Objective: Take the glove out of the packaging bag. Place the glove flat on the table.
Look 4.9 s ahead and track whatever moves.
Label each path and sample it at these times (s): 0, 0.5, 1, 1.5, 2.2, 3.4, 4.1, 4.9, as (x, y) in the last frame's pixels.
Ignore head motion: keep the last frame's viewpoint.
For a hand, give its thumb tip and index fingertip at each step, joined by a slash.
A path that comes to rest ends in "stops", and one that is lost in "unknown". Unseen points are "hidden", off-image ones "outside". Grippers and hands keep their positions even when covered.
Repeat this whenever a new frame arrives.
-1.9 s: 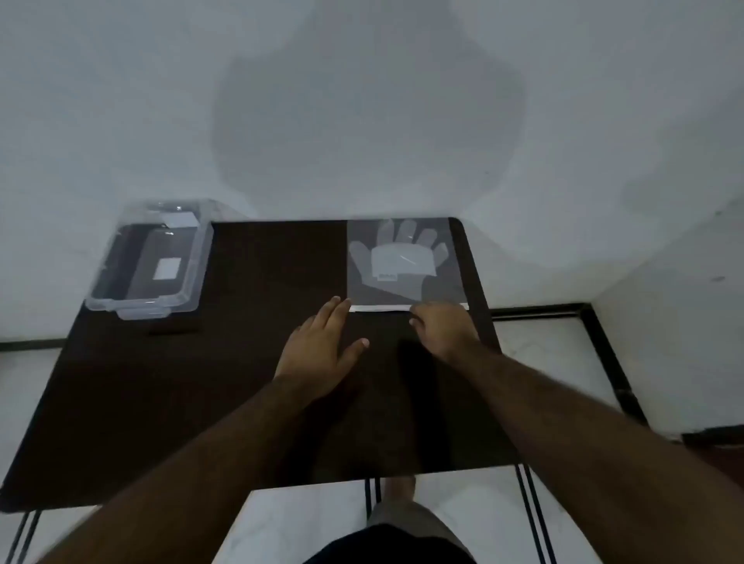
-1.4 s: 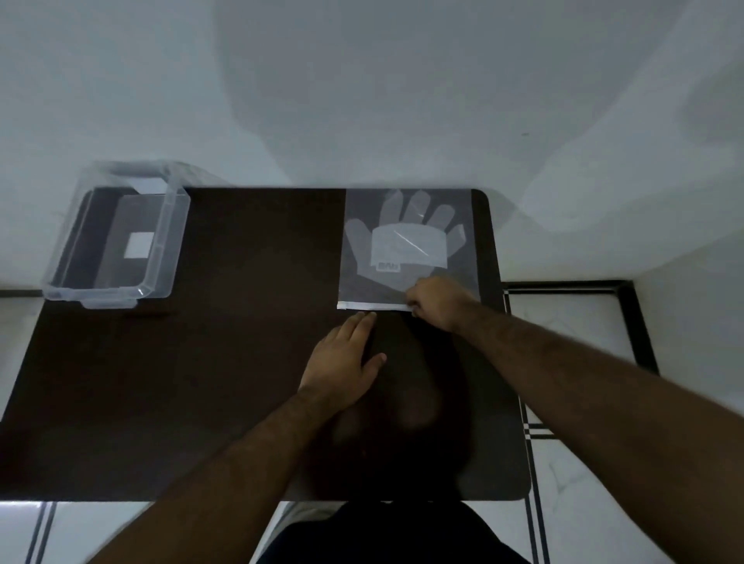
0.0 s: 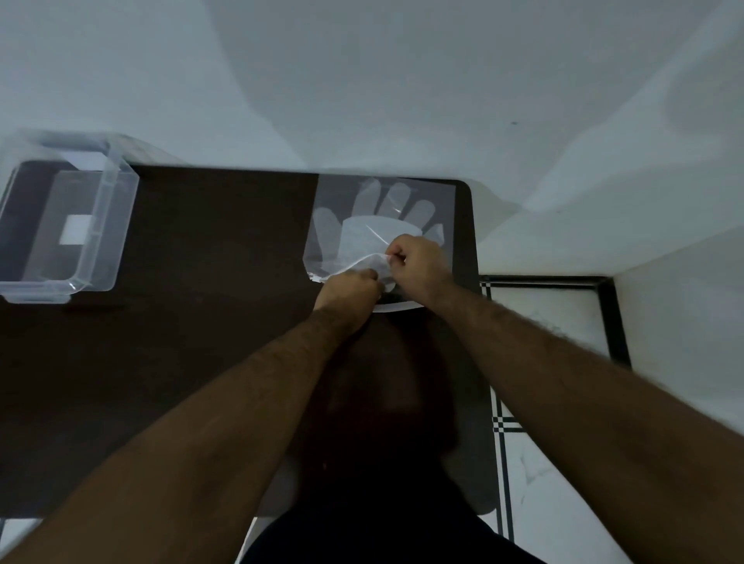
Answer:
clear plastic glove: (374, 241) (371, 245) (352, 271) (356, 340) (305, 399) (268, 435) (267, 430) (268, 445)
clear plastic glove: (374, 241) (371, 245) (352, 271) (356, 340) (305, 399) (268, 435) (267, 430) (268, 445)
left hand: (373, 293)/(376, 289) (371, 301)/(369, 302) (370, 319)/(372, 316) (351, 409)/(349, 396) (291, 461)/(290, 453) (208, 496)/(222, 445) (221, 529)/(225, 460) (212, 512)/(229, 480)
right hand: (394, 256)/(390, 258) (376, 257)/(379, 252) (359, 268)/(378, 237) (371, 287)/(380, 240) (323, 343)/(328, 302) (273, 524)/(304, 453) (251, 521)/(257, 451) (248, 423)/(269, 367)

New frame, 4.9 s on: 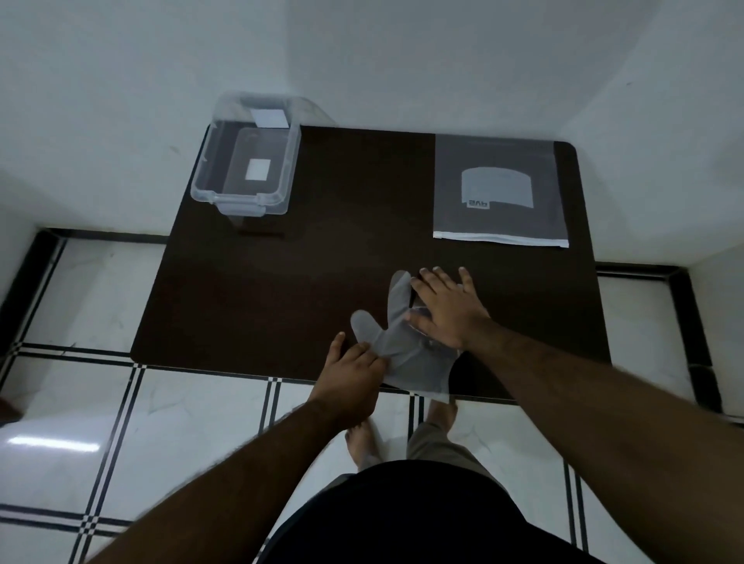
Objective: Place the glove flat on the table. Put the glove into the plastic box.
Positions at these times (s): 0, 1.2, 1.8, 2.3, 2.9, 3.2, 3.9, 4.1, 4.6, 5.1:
clear plastic glove: (409, 341) (425, 321) (428, 324) (428, 328) stops
clear plastic glove: (409, 341) (424, 323) (425, 325) (428, 328) (430, 332) (429, 333) (430, 326) (430, 326) (430, 326) (403, 359)
left hand: (379, 375)/(386, 358) (406, 328)/(398, 289) (420, 309)/(421, 277) (363, 361)/(367, 360) (367, 379)/(374, 383) (364, 377)/(370, 381) (403, 366)/(396, 358) (402, 363)/(397, 357) (398, 361)/(394, 353) (379, 365)/(373, 357)
right hand: (405, 311)/(413, 276) (434, 330)/(459, 287) (433, 352)/(443, 306) (402, 407)/(398, 379) (401, 390)/(399, 375) (404, 374)/(404, 373) (410, 370)/(415, 354) (410, 368)/(416, 352) (422, 357)/(420, 348) (435, 351)/(436, 341)

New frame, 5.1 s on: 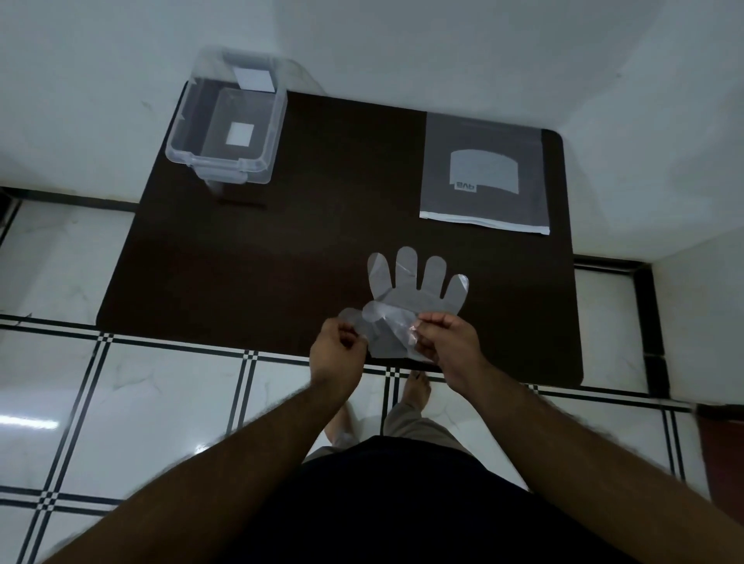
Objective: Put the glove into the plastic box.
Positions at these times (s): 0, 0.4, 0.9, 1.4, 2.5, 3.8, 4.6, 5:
clear plastic glove: (409, 308) (408, 306) (411, 304) (424, 295) (501, 263) (486, 173) (414, 95) (362, 76)
clear plastic glove: (384, 337) (384, 330) (390, 320) (397, 309) (411, 326) (412, 311) stops
left hand: (360, 341)/(355, 333) (379, 365)/(395, 351) (387, 352)/(404, 337) (401, 350)/(419, 322) (417, 309)/(426, 300) (492, 140)/(494, 137) (385, 63)/(392, 20) (287, 49)/(282, 58)
right hand: (417, 329)/(418, 320) (420, 322)/(421, 314) (435, 310)/(434, 301) (450, 297)/(449, 290) (522, 223)/(522, 215) (527, 70)/(533, 44) (458, 68)/(450, 20) (395, 48)/(390, 31)

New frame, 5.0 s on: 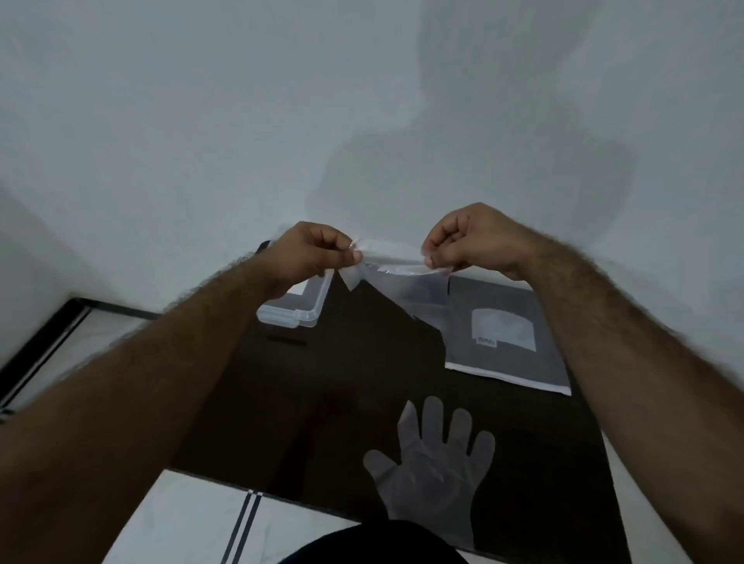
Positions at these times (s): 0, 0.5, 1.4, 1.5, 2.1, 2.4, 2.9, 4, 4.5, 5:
clear plastic glove: (407, 279) (321, 261) (297, 210) (295, 220) (294, 269) (298, 277) (295, 277) stops
left hand: (355, 260)/(350, 261) (280, 220)/(280, 225) (256, 225)/(259, 223) (256, 232)/(260, 236) (260, 282)/(259, 283) (264, 291)/(264, 294) (273, 300)/(265, 299) (271, 291)/(276, 288) (263, 290)/(269, 289) (289, 327)/(285, 330)
right hand: (433, 266)/(429, 255) (350, 222)/(348, 220) (306, 226)/(306, 226) (308, 244)/(308, 244) (307, 293)/(306, 296) (312, 311)/(310, 311) (301, 300)/(307, 302) (300, 296)/(300, 290) (299, 300)/(306, 295) (336, 339)/(338, 331)

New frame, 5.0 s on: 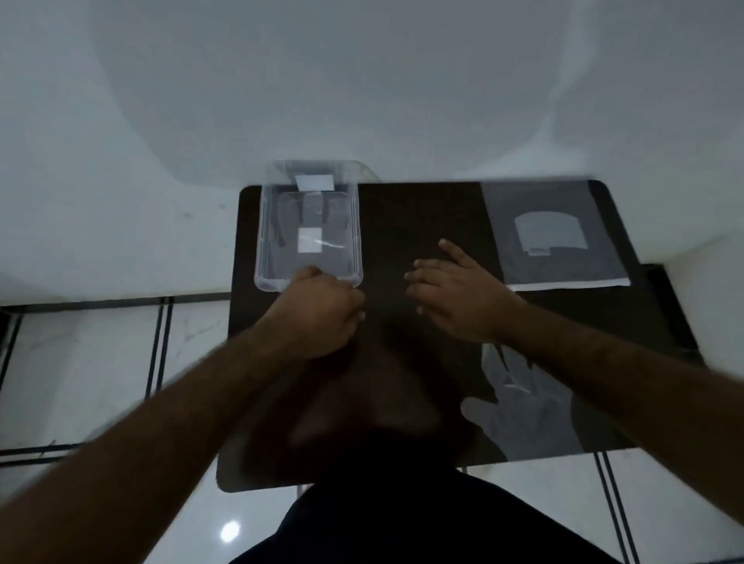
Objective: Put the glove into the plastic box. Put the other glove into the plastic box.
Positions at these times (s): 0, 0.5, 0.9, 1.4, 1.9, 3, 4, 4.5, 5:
clear plastic glove: (525, 409) (544, 406) (531, 398) (559, 410) (537, 292) (286, 136) (310, 185) (310, 221) (312, 233)
left hand: (365, 311)/(356, 314) (520, 449)/(516, 447) (518, 478)/(523, 447) (531, 440)/(537, 434) (466, 276)/(478, 267) (230, 97)/(238, 98) (279, 220)/(282, 220) (282, 252)/(275, 256) (286, 265)/(284, 264)
right hand: (422, 307)/(411, 294) (556, 470)/(538, 426) (581, 460)/(563, 444) (590, 434)/(588, 433) (554, 220)/(553, 221) (304, 87)/(297, 85) (340, 222)/(336, 221) (344, 249)/(346, 253) (348, 265)/(343, 264)

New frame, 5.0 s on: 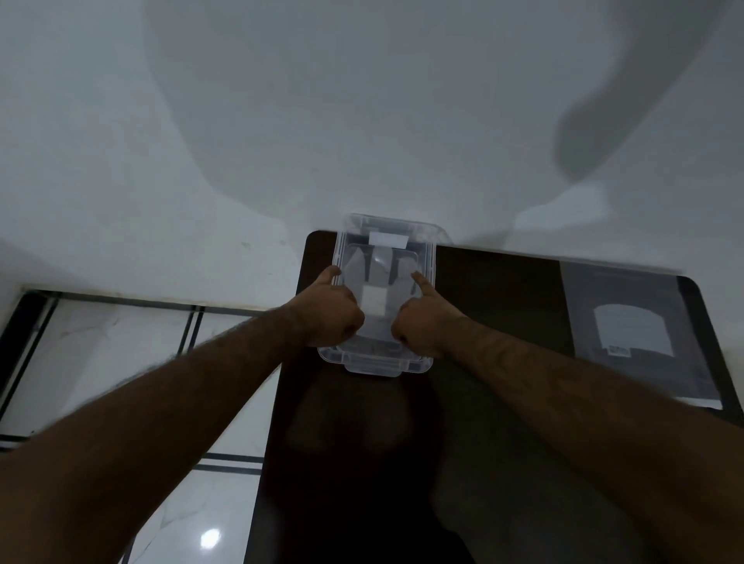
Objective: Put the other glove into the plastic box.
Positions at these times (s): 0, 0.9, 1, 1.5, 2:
left hand: (347, 330)/(345, 327) (342, 326)/(355, 324) (348, 310)/(357, 305) (344, 292)/(347, 279) (351, 306)/(343, 301)
right hand: (413, 339)/(405, 335) (402, 343)/(390, 332) (396, 339)/(383, 323) (398, 339)/(381, 323) (391, 334)/(386, 319)

